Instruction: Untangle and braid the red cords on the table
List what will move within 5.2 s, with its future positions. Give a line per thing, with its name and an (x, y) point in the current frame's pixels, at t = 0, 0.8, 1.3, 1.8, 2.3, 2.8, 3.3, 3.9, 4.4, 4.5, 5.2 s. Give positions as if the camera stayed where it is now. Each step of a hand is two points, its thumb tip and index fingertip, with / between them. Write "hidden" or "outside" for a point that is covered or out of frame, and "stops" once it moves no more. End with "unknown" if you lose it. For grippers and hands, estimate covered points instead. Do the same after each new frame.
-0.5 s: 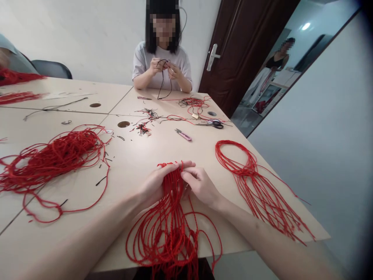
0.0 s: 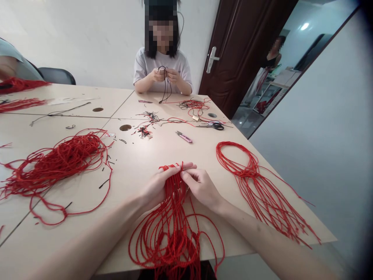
right hand: (182, 172)/(188, 187) (181, 172)/(178, 178) (179, 172)/(178, 175) (179, 173)/(179, 177) (178, 174)/(179, 180) (178, 174)/(179, 180) (178, 174)/(180, 181) (177, 174)/(179, 182) (180, 172)/(178, 180) (180, 170)/(177, 178) (181, 172)/(180, 181)

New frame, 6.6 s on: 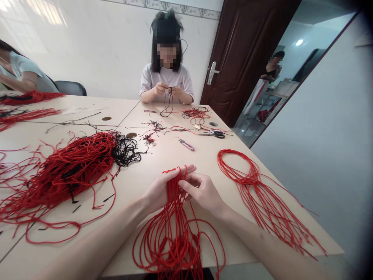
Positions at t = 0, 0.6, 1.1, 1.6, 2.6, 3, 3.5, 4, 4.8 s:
looped bundle of red cords: (174, 227) (172, 223) (173, 223) (171, 201) (173, 223) (173, 225) (172, 226) (172, 224) (175, 230)
left hand: (181, 170)/(194, 168) (181, 172)/(194, 169) (179, 173)/(193, 168) (177, 170)/(192, 168) (171, 162)/(194, 166) (173, 164)/(195, 167) (179, 176)/(194, 169) (181, 171)/(194, 170) (181, 170)/(194, 168)

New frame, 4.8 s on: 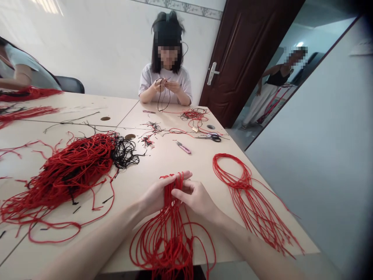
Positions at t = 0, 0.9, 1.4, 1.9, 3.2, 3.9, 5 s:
right hand: (172, 191)/(171, 191) (172, 193)/(171, 191) (183, 177)/(181, 185) (183, 180)/(182, 187) (179, 184)/(175, 184) (176, 189)/(173, 187) (175, 192)/(176, 193)

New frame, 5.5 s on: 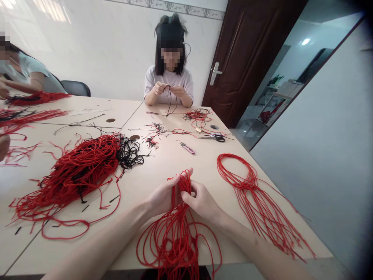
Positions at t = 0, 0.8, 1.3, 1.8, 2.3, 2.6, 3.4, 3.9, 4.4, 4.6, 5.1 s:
looped bundle of red cords: (176, 230) (178, 235) (212, 222) hidden (204, 234) (193, 202) (180, 152) (175, 154) stops
single braided red cord: hidden (147, 238) (96, 245) (72, 236) (71, 228) (72, 229) (88, 222) (94, 222) (91, 223) (93, 225) (81, 229)
left hand: (182, 174)/(193, 169) (179, 175)/(190, 175) (113, 189)/(109, 203) (96, 180)/(91, 193) (98, 174)/(96, 187) (99, 178)/(98, 188) (89, 180)/(92, 189) (91, 180)/(93, 189) (88, 181)/(92, 189) (86, 182)/(91, 190) (81, 194)/(92, 201)
right hand: (180, 194)/(179, 192) (183, 185)/(179, 182) (230, 115)/(251, 121) unknown

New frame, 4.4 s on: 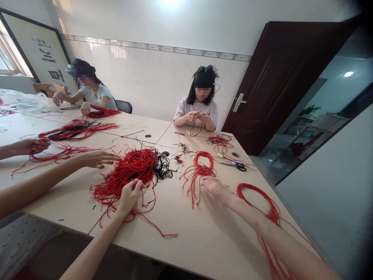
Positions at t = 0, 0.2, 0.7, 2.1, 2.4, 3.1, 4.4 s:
single braided red cord: (140, 214) (141, 216) (138, 215) (161, 214) (145, 234) (146, 197) (134, 140)
left hand: (142, 182)/(142, 189) (141, 182)/(141, 189) (142, 190)/(144, 197) (119, 235)/(126, 244) (48, 273)/(71, 273) (134, 166)/(138, 170) (129, 118)/(133, 121)
right hand: (209, 188)/(202, 187) (199, 181)/(193, 179) (153, 194)/(145, 182) (220, 188)/(221, 191) (223, 191)/(223, 190) (210, 184)/(208, 184) (194, 228)/(195, 235)

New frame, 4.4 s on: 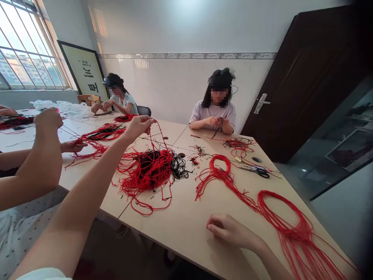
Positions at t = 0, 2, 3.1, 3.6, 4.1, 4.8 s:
left hand: (153, 121)/(156, 123) (158, 139)/(154, 137) (146, 189)/(145, 180) (147, 190)/(146, 181) (148, 191)/(147, 180) (158, 181)/(152, 167)
right hand: (210, 226)/(211, 233) (209, 215)/(208, 220) (158, 169)/(158, 163) (155, 179)/(154, 177) (155, 174)/(154, 172) (156, 173)/(158, 170)

